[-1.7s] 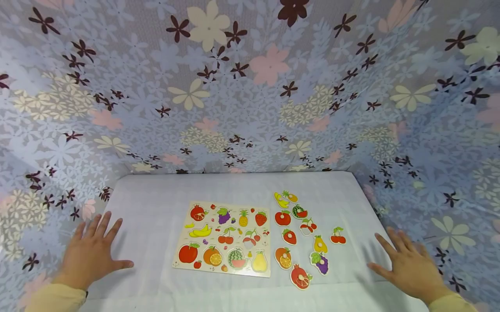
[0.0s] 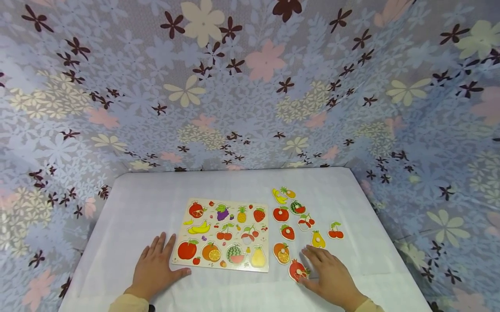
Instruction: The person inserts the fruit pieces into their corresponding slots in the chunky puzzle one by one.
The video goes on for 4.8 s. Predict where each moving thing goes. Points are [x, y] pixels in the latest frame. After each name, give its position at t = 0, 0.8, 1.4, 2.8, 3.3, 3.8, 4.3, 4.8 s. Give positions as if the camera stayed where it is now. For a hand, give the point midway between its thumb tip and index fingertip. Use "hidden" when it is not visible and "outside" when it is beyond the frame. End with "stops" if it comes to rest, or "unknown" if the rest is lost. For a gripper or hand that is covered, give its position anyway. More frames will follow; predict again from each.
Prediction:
red pomegranate puzzle piece: [298, 271] [298, 272] [299, 271] [284, 248] [265, 235] [254, 232] [228, 218] [212, 214]
right hand: [306, 264] [300, 272] [300, 273] [287, 250] [268, 238] [258, 235] [233, 221] [217, 217]

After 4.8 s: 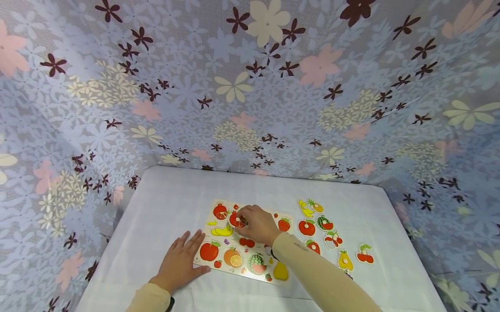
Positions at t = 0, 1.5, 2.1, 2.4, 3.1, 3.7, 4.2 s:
red pomegranate puzzle piece: [237, 219] [221, 210] stops
right hand: [243, 223] [227, 214] [228, 212] [227, 209] [228, 212] [232, 212] [259, 225]

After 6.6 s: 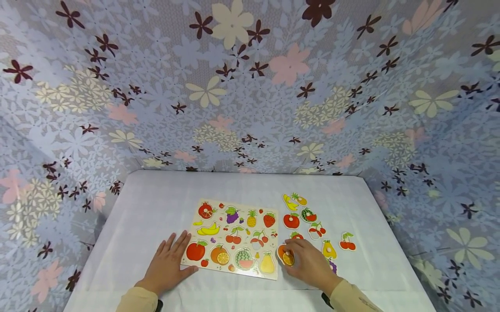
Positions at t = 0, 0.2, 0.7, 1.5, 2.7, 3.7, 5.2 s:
orange fruit puzzle piece: [286, 256] [277, 252] [245, 253] [220, 255] stops
right hand: [288, 257] [279, 255] [249, 256] [226, 256] [224, 257] [244, 251] [300, 242]

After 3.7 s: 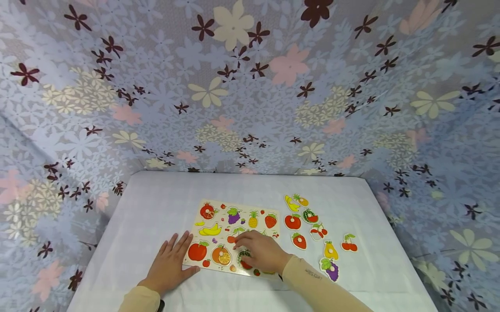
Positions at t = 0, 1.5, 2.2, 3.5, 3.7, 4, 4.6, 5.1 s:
red strawberry puzzle piece: [299, 241] [299, 239] [298, 240] [294, 237] [287, 232] [276, 223] [272, 220] [271, 220]
right hand: [245, 252] [301, 243] [301, 241] [296, 239] [291, 234] [281, 225] [277, 222] [277, 220]

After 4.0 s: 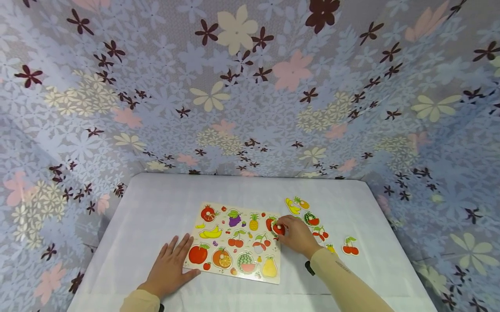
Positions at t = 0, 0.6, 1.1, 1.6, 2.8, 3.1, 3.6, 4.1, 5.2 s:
right hand: [283, 230] [278, 227] [279, 224] [276, 222] stops

